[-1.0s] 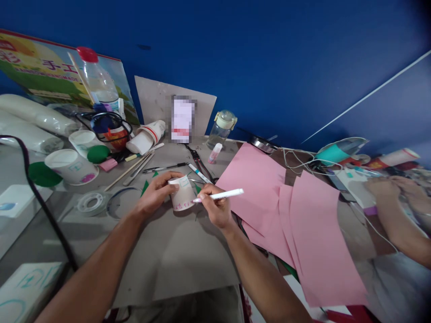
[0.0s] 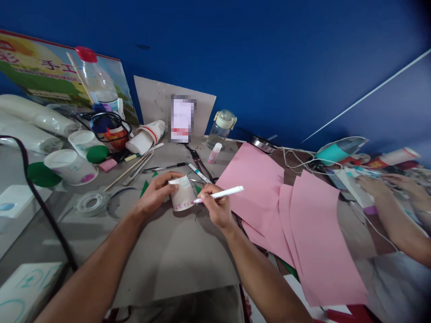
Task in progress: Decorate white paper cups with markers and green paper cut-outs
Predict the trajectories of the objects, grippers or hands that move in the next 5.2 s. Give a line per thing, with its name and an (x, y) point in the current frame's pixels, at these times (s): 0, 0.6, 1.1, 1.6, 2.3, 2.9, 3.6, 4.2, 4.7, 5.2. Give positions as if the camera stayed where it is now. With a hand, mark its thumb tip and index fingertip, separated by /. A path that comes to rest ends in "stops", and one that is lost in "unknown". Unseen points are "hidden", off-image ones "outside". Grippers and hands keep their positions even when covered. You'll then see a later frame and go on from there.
left hand: (180, 186)/(184, 179) (179, 186)/(184, 179) (179, 186)/(184, 179) (176, 185)/(182, 177) (175, 182)/(180, 173) (179, 178)/(180, 171) (179, 182)/(179, 173) stops
right hand: (202, 193)/(201, 202) (203, 193)/(202, 202) (205, 191)/(202, 199) (203, 189)/(201, 196) (205, 184)/(202, 175) (198, 192)/(196, 180) (202, 190)/(196, 192) (196, 194)/(191, 199) stops

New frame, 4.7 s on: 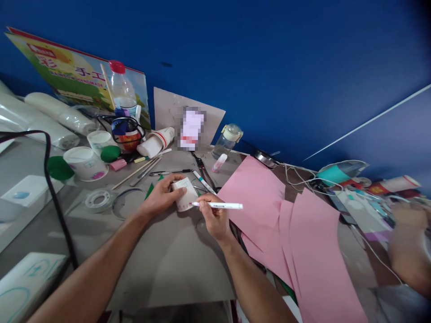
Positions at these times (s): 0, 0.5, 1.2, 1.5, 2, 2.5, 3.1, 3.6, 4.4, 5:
right hand: (202, 201)/(196, 203) (201, 201)/(196, 204) (206, 198)/(200, 202) (206, 199)/(199, 202) (205, 200)/(199, 206) (206, 199)/(200, 204) (206, 199)/(201, 203) (205, 200)/(200, 205) (206, 198)/(201, 203) (205, 195)/(206, 183)

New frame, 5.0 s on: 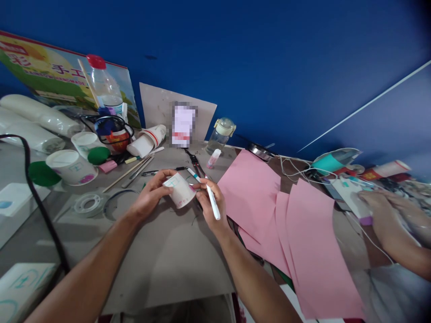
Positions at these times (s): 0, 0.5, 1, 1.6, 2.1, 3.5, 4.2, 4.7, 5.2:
right hand: (198, 192)/(199, 181) (205, 189)/(201, 180) (196, 198)/(189, 202) (196, 199)/(190, 204) (197, 198)/(190, 203) (200, 197)/(193, 202) (197, 199)/(190, 205) stops

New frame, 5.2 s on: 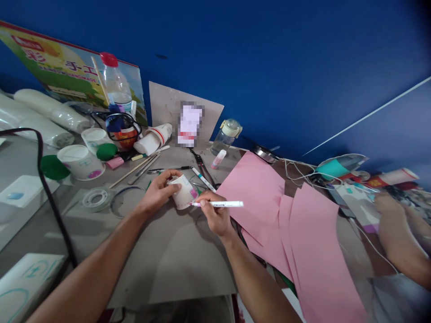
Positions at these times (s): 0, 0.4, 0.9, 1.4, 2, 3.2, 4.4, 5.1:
white paper cup with pink drawings: (184, 192) (184, 191) (184, 192) (184, 191) (184, 191) (165, 180) (178, 182) (177, 180)
white marker with pink tip: (218, 204) (216, 205) (215, 206) (220, 203) (218, 203) (226, 199) (223, 201) (219, 201)
left hand: (182, 185)/(182, 177) (182, 184)/(181, 176) (183, 185)/(181, 176) (183, 184)/(181, 176) (183, 184)/(181, 176) (170, 171)/(167, 166) (172, 181)/(175, 169) (170, 172)/(164, 175)
right hand: (202, 200)/(195, 205) (201, 200)/(194, 205) (199, 201)/(193, 204) (204, 198)/(197, 202) (203, 198)/(197, 204) (215, 185)/(212, 177) (212, 187)/(210, 179) (208, 189)/(208, 177)

